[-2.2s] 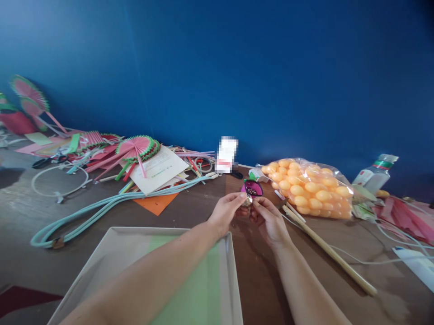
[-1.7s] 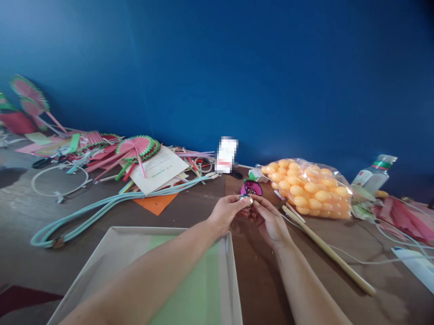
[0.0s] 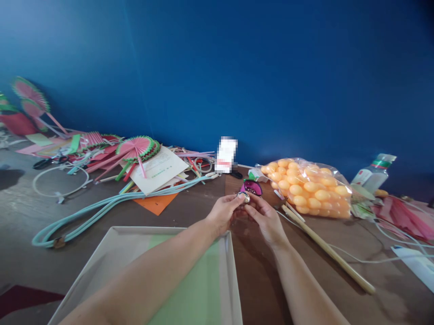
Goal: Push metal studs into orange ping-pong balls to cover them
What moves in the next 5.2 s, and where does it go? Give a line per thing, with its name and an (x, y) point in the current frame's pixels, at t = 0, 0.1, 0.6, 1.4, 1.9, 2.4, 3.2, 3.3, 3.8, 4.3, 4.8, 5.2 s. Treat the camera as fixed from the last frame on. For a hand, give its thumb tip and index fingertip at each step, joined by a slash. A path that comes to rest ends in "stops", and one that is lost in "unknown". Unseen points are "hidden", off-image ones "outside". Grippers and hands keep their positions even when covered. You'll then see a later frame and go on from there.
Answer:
metal-studded ball: (245, 198) (245, 198) (246, 197) (247, 196) (245, 195) (249, 178) (204, 132) (205, 130) (227, 124) (182, 73) (169, 243) (181, 257)
light green paper sheet: (190, 284) (190, 284) (190, 284) (190, 284) (190, 284) (190, 284) (190, 284) (190, 284) (202, 249) (211, 207) (208, 153) (143, 131)
left hand: (247, 194)/(250, 200) (248, 194)/(250, 200) (238, 188)/(246, 196) (247, 196)/(247, 190) (248, 196)/(240, 190) (250, 180)/(242, 174) (204, 127)/(203, 129) (206, 125)/(205, 128) (220, 117)/(225, 118) (179, 62)/(185, 72) (163, 242)/(172, 228) (180, 272)/(188, 244)
right hand: (247, 206)/(246, 193) (247, 206)/(245, 193) (251, 202)/(248, 193) (254, 201)/(249, 194) (245, 204)/(244, 209) (237, 212)/(234, 213) (237, 209)/(233, 210) (236, 209)/(232, 209) (220, 261)/(211, 218) (227, 222)/(223, 207) (226, 180)/(225, 171) (163, 149)/(163, 140)

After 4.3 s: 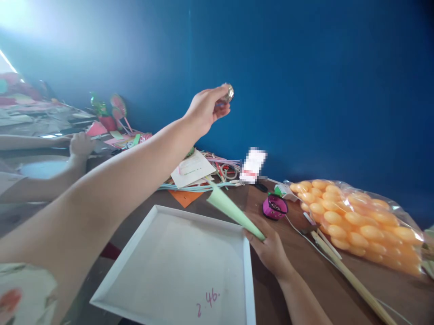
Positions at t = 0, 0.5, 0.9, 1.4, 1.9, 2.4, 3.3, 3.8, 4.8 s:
metal-studded ball: (227, 93) (192, 230) (200, 246) (200, 237) (212, 193) (216, 175) stops
light green paper sheet: (232, 210) (238, 161) (186, 136) (177, 159) stops
purple container of studs: (275, 207) (275, 207) (275, 207) (275, 207) (275, 207) (275, 207) (275, 207) (275, 207) (280, 215)
left hand: (225, 85)/(228, 92) (189, 228)/(196, 219) (198, 258)/(207, 238) (202, 248)/(208, 230) (214, 196)/(214, 189) (219, 177)/(219, 171) (243, 171)/(246, 164) (267, 193)/(273, 187) (262, 200)/(268, 197)
right hand: (246, 230)/(243, 215) (250, 188)/(251, 180) (198, 152)/(199, 145) (188, 165)/(196, 149) (261, 209)/(259, 207) (263, 222)/(259, 221) (265, 221)/(260, 220) (270, 219)/(267, 222) (286, 217)/(287, 215)

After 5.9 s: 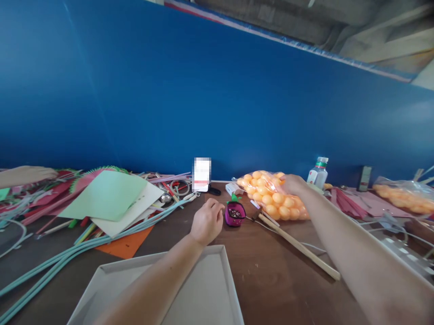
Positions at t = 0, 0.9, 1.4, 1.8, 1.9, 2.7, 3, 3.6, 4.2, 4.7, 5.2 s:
orange ping-pong ball: hidden (236, 202) (225, 209) (225, 208) (225, 208) (226, 210) stops
left hand: (219, 211)/(225, 209) (233, 209)/(231, 199) (229, 208)/(224, 203) (228, 209)/(223, 203) (229, 210)/(224, 204) (230, 212)/(226, 205) stops

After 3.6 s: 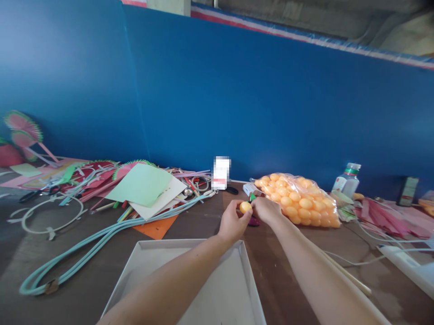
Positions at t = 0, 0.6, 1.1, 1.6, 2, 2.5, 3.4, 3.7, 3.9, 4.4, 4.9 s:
left hand: (250, 210)/(245, 204) (250, 211)/(245, 204) (251, 210)/(246, 204) (253, 211)/(246, 204) (253, 211)/(246, 204) (248, 204)/(243, 203) (241, 197)/(243, 201) (242, 199)/(245, 201) (242, 198)/(245, 201) (243, 200)/(246, 201) (250, 205)/(246, 197)
right hand: (252, 211)/(251, 212) (252, 212)/(250, 213) (252, 213)/(250, 211) (252, 212)/(251, 209) (252, 210)/(250, 209) (257, 200)/(255, 199) (251, 209)/(248, 207) (251, 209)/(250, 207) (253, 208)/(252, 207) (258, 209)/(258, 211) (258, 208)/(257, 206)

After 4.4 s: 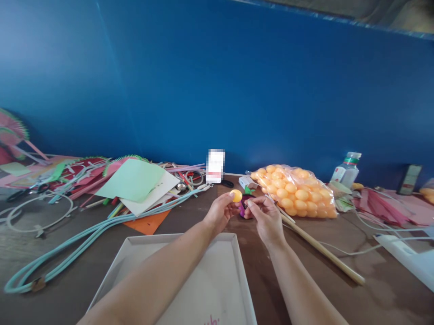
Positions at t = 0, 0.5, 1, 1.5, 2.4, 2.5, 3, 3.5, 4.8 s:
left hand: (235, 193)/(239, 194) (242, 198)/(239, 189) (244, 201)/(240, 191) (246, 203)/(241, 191) (244, 201)/(240, 190) (243, 200)/(239, 190) (246, 204)/(242, 190) stops

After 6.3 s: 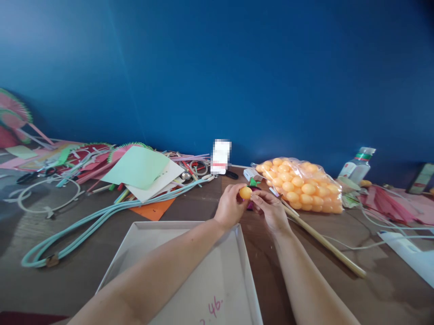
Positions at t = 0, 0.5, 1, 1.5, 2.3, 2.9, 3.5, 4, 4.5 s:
orange ping-pong ball: (245, 193) (246, 193) (246, 193) (246, 194) (246, 195) (246, 196) (246, 196) (249, 195) (239, 188)
left hand: (249, 198)/(248, 186) (247, 199)/(248, 185) (247, 199)/(248, 185) (247, 200)/(248, 186) (247, 201)/(246, 190) (248, 202)/(247, 190) (248, 202)/(248, 189) (249, 201)/(251, 187) (242, 193)/(238, 182)

